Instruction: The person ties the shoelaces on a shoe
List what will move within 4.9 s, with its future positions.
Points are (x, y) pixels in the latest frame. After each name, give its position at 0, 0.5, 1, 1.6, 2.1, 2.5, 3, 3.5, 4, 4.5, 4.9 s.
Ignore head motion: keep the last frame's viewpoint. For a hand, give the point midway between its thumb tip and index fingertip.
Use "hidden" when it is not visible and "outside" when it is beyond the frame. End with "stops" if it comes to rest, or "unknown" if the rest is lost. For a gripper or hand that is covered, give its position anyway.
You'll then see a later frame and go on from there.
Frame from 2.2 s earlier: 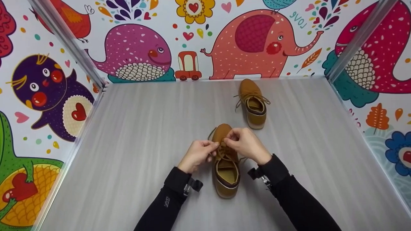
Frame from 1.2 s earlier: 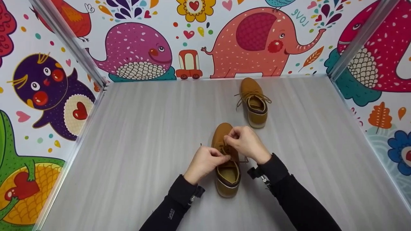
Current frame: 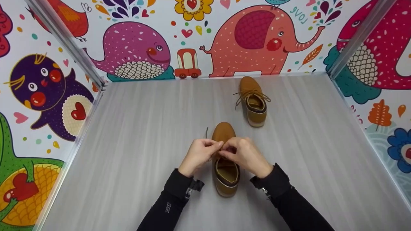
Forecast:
left hand: (222, 148) (221, 145) (222, 145) (222, 147) (223, 149) (225, 153) (229, 161) (220, 143) (224, 150) (224, 152) (221, 150)
right hand: (221, 155) (222, 159) (226, 159) (229, 153) (225, 150) (228, 150) (231, 148) (229, 148) (227, 151) (227, 151) (231, 154)

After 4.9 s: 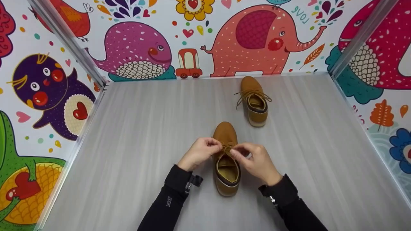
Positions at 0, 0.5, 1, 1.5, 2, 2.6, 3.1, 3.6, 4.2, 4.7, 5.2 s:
left hand: (222, 150) (216, 153) (210, 155) (213, 147) (206, 154) (214, 151) (205, 150) (203, 156) (202, 156) (196, 156) (199, 158)
right hand: (232, 154) (236, 155) (241, 154) (241, 150) (246, 157) (241, 156) (246, 160) (248, 158) (248, 165) (253, 161) (252, 160)

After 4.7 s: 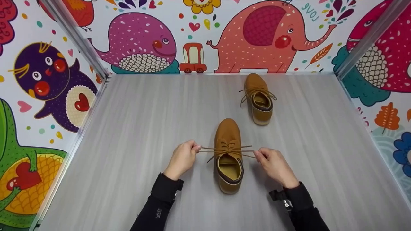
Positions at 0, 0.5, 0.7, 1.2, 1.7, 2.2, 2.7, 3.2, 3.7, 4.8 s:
tan lace-up shoe: (229, 157) (229, 156) (229, 157) (229, 156) (229, 156) (229, 157) (229, 157) (229, 157) (229, 157) (226, 124)
left hand: (199, 152) (202, 155) (205, 157) (199, 152) (197, 151) (201, 154) (202, 157) (216, 168) (220, 169) (221, 133)
right hand: (256, 160) (256, 158) (254, 161) (258, 161) (260, 159) (258, 157) (258, 154) (248, 173) (240, 176) (236, 136)

